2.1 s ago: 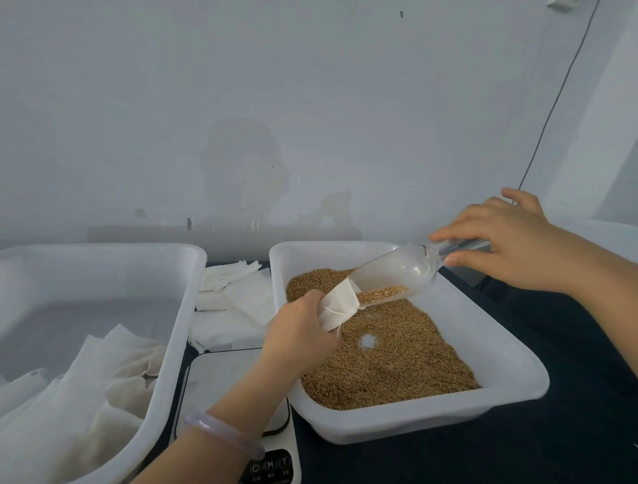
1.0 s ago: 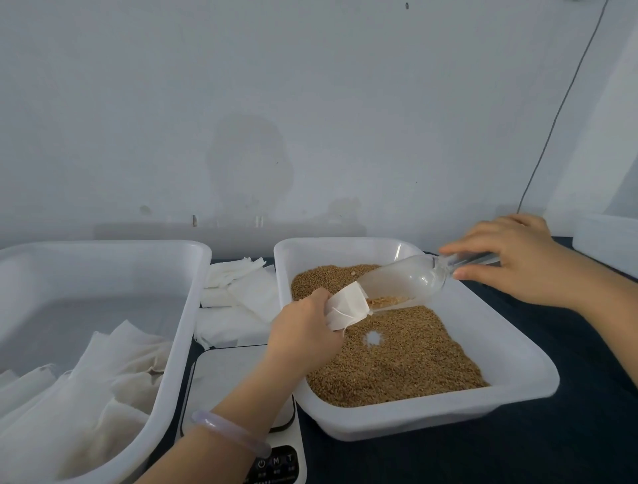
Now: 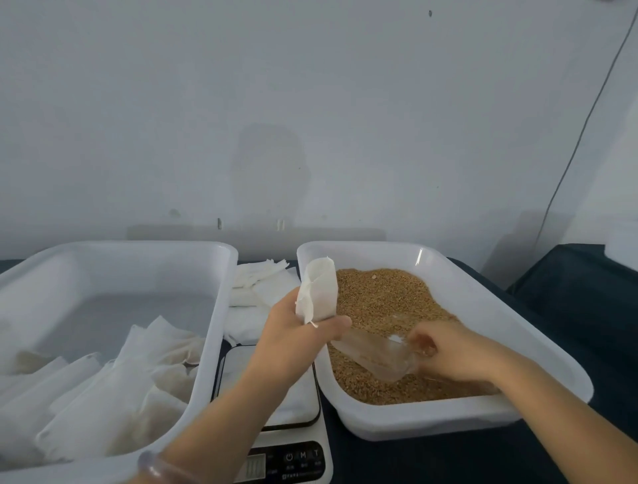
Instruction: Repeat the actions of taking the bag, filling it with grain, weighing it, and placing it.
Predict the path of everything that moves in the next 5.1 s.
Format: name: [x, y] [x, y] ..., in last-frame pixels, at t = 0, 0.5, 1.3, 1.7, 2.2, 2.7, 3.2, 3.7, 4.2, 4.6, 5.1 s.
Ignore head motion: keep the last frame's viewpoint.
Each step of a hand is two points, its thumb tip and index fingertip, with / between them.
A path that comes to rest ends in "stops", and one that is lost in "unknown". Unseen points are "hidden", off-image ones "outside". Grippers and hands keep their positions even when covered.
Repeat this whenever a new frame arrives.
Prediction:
clear plastic scoop: [389, 357] [447, 377] stops
white drawstring pouch: [317, 292] [267, 326] [266, 361] [264, 363] [265, 357] [265, 357] [266, 357] [265, 357] [264, 358] [264, 358] [279, 306]
left hand: [348, 326]/[334, 312] [293, 358]/[281, 346] [270, 360]/[248, 362] [268, 364]/[251, 360] [261, 353]/[260, 349] [259, 351]/[260, 350] [261, 348]/[261, 349] [259, 347]/[257, 351] [261, 344]/[253, 355] [262, 335]/[240, 350] [281, 302]/[259, 316]
right hand: [396, 359]/[392, 332] [262, 327]/[276, 318] [262, 360]/[285, 363] [249, 353]/[282, 365] [268, 350]/[265, 333] [266, 351]/[264, 336] [265, 351]/[265, 338] [268, 350]/[267, 339] [267, 351]/[269, 342] [268, 347]/[275, 347] [255, 352]/[253, 313]

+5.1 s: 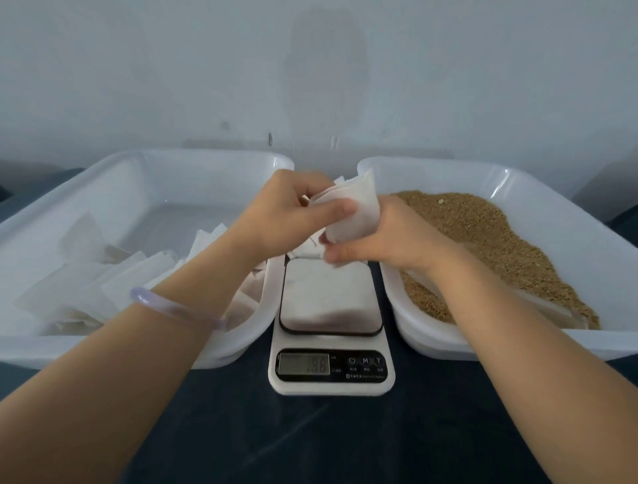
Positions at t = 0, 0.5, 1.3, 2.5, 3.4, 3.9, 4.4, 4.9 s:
white drawstring pouch: [351, 212] [465, 205] [480, 239] [340, 230] [332, 264] [330, 267] stops
left hand: [352, 208]/[330, 220] [356, 218]/[352, 209] [351, 232]/[351, 220] [333, 201]/[304, 221] [322, 254]/[308, 258] [322, 255]/[311, 260] [345, 261]/[328, 253] [332, 255]/[334, 249]
right hand: [324, 258]/[320, 220] [441, 238]/[450, 231] [476, 267]/[481, 261] [340, 233]/[364, 241] [337, 257]/[353, 264] [331, 268]/[350, 273] [327, 267]/[330, 257] [325, 268]/[327, 249]

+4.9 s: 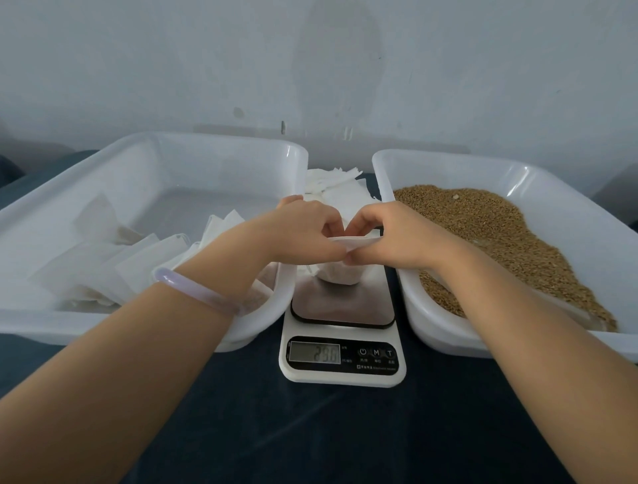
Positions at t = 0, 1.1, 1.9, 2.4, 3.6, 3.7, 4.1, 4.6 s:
white drawstring pouch: [343, 259] [342, 259] [370, 208] [493, 211] [483, 239] [488, 233] stops
left hand: [347, 245]/[348, 240] [347, 245]/[343, 245] [355, 192]/[367, 196] [365, 193]/[369, 183] [367, 205]/[367, 202] [367, 205]/[367, 202] [368, 208]/[368, 205] [368, 211]/[368, 210]
right hand: [339, 259]/[341, 240] [339, 259]/[342, 242] [342, 220]/[337, 197] [474, 237]/[480, 231] [465, 255]/[484, 255] [463, 250]/[484, 255] [462, 251]/[483, 254] [463, 243]/[485, 253]

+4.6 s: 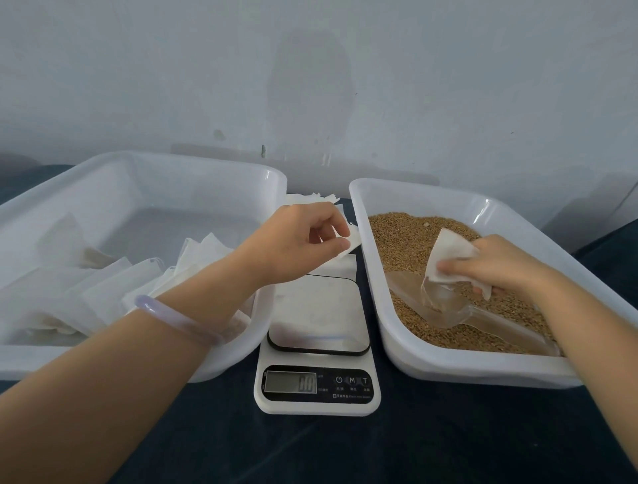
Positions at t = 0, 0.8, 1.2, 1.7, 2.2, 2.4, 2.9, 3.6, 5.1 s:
white drawstring pouch: [453, 259] [456, 261] [379, 223] [322, 258] [325, 279] [324, 282] [321, 288] [323, 281] [324, 282]
left hand: [345, 241]/[345, 240] [345, 242]/[345, 242] [347, 196]/[353, 187] [326, 214]/[328, 225] [321, 263]/[304, 260] [326, 267]/[308, 270] [317, 284]/[307, 283] [317, 266]/[325, 259] [315, 270]/[324, 265]
right hand: [433, 271]/[453, 280] [437, 256]/[427, 249] [369, 221]/[351, 204] [327, 234]/[353, 265] [318, 266]/[355, 273] [324, 286]/[349, 286] [314, 282]/[323, 284] [319, 285]/[322, 268] [322, 283]/[334, 278]

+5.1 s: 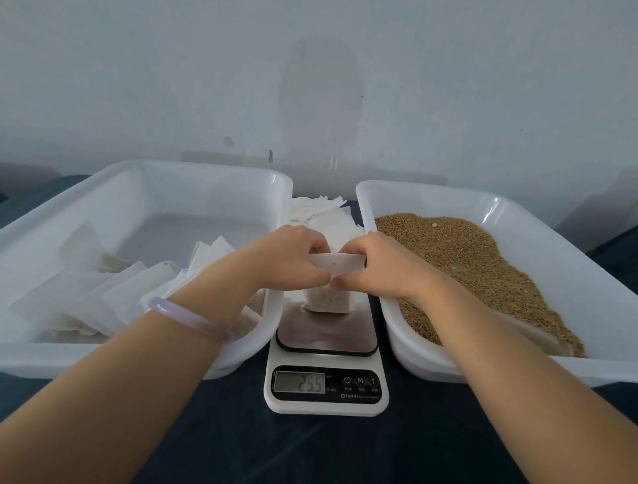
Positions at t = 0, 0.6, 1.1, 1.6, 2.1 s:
white drawstring pouch: [331, 282] [330, 283] [328, 245] [243, 239] [233, 265]
left hand: [322, 271]/[331, 266] [327, 272]/[330, 267] [320, 242]/[305, 242] [233, 252]/[235, 249] [213, 265]/[214, 258]
right hand: [329, 284]/[341, 278] [335, 277]/[347, 280] [327, 238]/[332, 236] [242, 229]/[242, 203] [253, 262]/[250, 268]

